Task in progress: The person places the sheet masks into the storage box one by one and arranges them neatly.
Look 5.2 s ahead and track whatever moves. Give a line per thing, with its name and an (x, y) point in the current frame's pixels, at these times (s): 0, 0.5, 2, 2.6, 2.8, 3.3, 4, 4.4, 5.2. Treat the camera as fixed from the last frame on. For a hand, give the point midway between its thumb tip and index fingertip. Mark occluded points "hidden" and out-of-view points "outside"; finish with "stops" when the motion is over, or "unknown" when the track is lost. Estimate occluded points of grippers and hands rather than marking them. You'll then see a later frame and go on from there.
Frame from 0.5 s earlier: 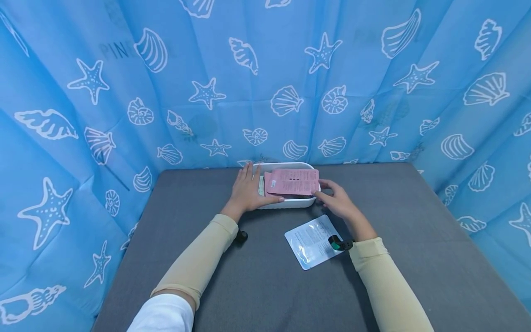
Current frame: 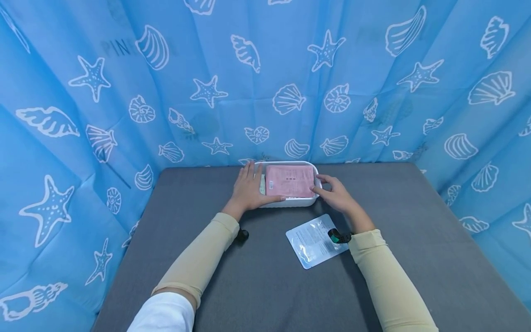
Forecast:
light blue sheet mask packet: (316, 241) (316, 241) (317, 242) (321, 244) (323, 246) (326, 247) (323, 234) (320, 219) (312, 190)
right hand: (320, 181) (324, 186) (316, 235) (322, 238) (322, 238) (325, 236) (325, 223) (326, 210) (324, 181)

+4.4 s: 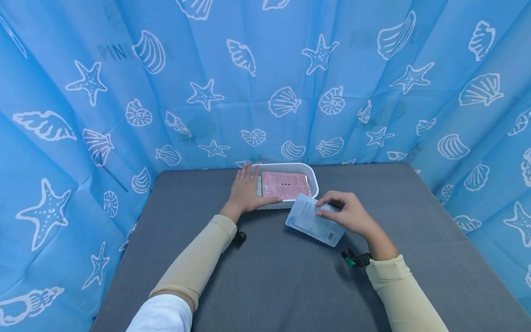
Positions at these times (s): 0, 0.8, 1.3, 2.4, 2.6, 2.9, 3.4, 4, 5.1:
light blue sheet mask packet: (316, 219) (308, 191) (313, 181) (306, 181) (305, 181) (306, 181) (294, 184) (291, 186) (284, 187)
right hand: (322, 210) (319, 181) (327, 171) (328, 182) (330, 182) (335, 180) (325, 188) (318, 195) (323, 197)

